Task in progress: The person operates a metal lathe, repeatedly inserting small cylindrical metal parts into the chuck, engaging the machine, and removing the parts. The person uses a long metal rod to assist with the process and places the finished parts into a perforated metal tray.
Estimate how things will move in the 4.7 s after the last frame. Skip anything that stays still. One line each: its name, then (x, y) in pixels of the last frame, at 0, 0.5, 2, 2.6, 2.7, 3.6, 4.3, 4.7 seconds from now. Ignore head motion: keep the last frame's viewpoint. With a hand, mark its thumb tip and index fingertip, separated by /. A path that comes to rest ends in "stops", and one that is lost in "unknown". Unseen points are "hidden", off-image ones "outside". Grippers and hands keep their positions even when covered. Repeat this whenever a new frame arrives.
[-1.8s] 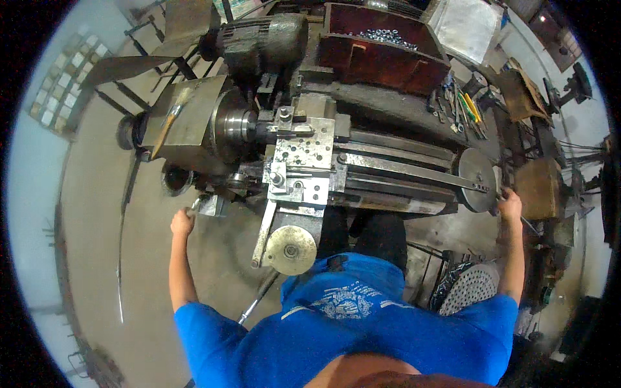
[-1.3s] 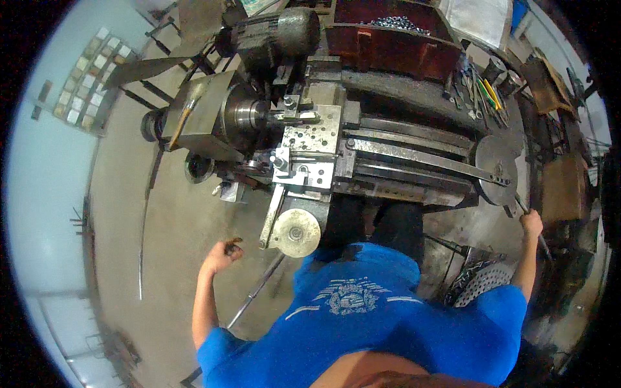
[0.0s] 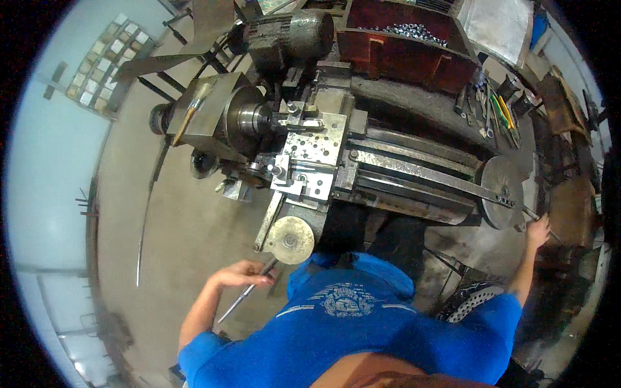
long steel chuck lever rod: (150, 194) (150, 194) (169, 203) (156, 225) stops
small cylindrical metal part: (275, 121) (275, 121) (300, 83) hidden hidden hidden hidden hidden
small cylindrical metal part: hidden hidden hidden hidden hidden (464, 324) (369, 187) (342, 166)
left hand: (267, 275)/(271, 270) (233, 184)/(223, 188) (180, 237)/(169, 240) (196, 205)/(193, 188) (185, 193)/(184, 175) (231, 184)/(239, 162) (355, 207)/(356, 198) (315, 186)/(316, 188)
right hand: (536, 223)/(548, 212) (483, 257)/(491, 249) (306, 96)/(311, 89) (496, 136)/(494, 112) (519, 203)/(525, 184) (454, 334)/(458, 334) (352, 253)/(349, 216) (334, 223)/(318, 195)

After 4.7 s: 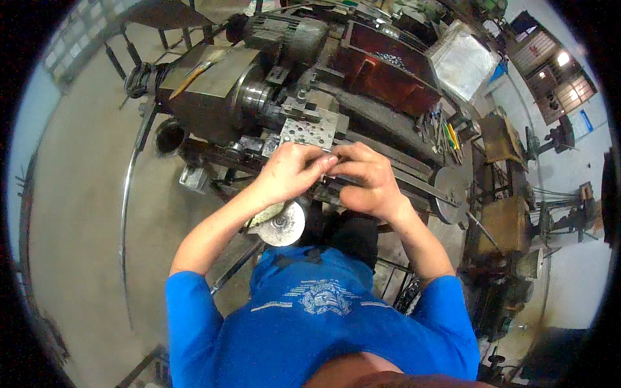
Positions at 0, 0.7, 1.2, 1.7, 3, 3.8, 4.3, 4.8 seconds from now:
long steel chuck lever rod: (127, 190) (127, 190) (122, 190) (100, 168) (111, 158) stops
feed lever with dark disc: (475, 219) (475, 219) (475, 219) (475, 219) (471, 228) (461, 238) (473, 218) (476, 220)
lathe carriage with tool posts: (306, 134) (306, 134) (306, 134) (306, 134) (280, 143) (314, 138) (313, 138) (306, 141)
small cylindrical metal part: (330, 157) (278, 108) (279, 109) (279, 110) (273, 106) stops
left hand: (331, 161)/(322, 167) (111, 205)/(108, 201) (126, 210)/(119, 206) (95, 186)/(92, 178) (221, 251)/(219, 238) (243, 263)/(243, 259) (245, 269)/(243, 264) (184, 175)/(174, 171)
right hand: (345, 195)/(334, 169) (290, 117)/(279, 109) (288, 116)/(280, 110) (290, 118)/(280, 108) (470, 238)/(474, 236) (448, 263)/(456, 261) (476, 229)/(484, 223) (438, 253)/(448, 244)

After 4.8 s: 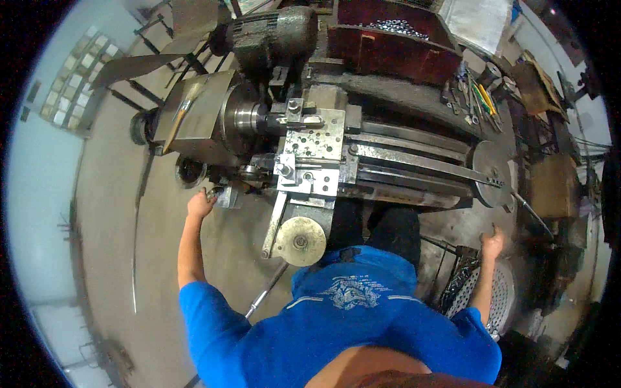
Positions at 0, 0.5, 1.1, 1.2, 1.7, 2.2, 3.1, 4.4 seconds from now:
long steel chuck lever rod: (138, 204) (138, 204) (141, 216) (147, 226) (160, 220) (172, 186) hidden (161, 228)
small cylindrical metal part: (271, 119) (271, 119) (267, 114) (264, 115) (351, 49) hidden hidden hidden
small cylindrical metal part: hidden hidden hidden hidden hidden hidden (473, 308) (272, 117)
left hand: (215, 196)/(205, 194) (220, 196)/(214, 194) (144, 237)/(138, 242) (155, 246)/(151, 255) (174, 252)/(165, 257) (211, 215)/(208, 194) (354, 329)/(393, 297) (173, 257)/(163, 251)
right hand: (485, 235)/(495, 225) (500, 203)/(503, 188) (277, 125)/(274, 116) (276, 125)/(273, 119) (357, 59)/(351, 46) (508, 164)/(510, 146) (466, 310)/(473, 309) (274, 132)/(278, 119)

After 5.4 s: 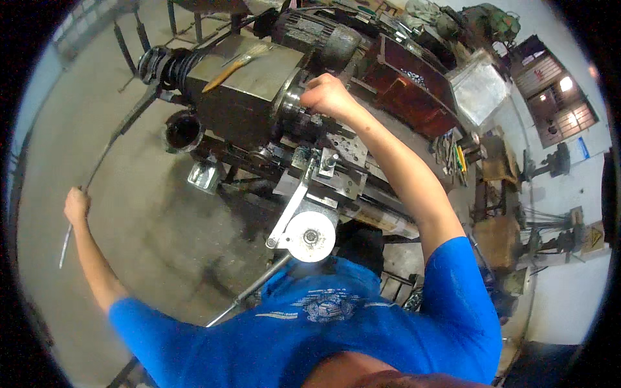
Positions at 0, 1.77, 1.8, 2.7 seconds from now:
long steel chuck lever rod: (101, 161) (140, 153) stops
feed lever with dark disc: (475, 244) (450, 258) (450, 258) (466, 236)
lathe carriage with tool posts: (343, 160) (332, 151) (332, 152) (323, 155)
small cylindrical metal part: (304, 103) (318, 117) stops
left hand: (80, 196)/(77, 188) (264, 274)/(259, 271) stops
right hand: (304, 100)/(309, 97) (448, 278)/(455, 274) (448, 278)/(455, 274) (470, 244)/(480, 239)

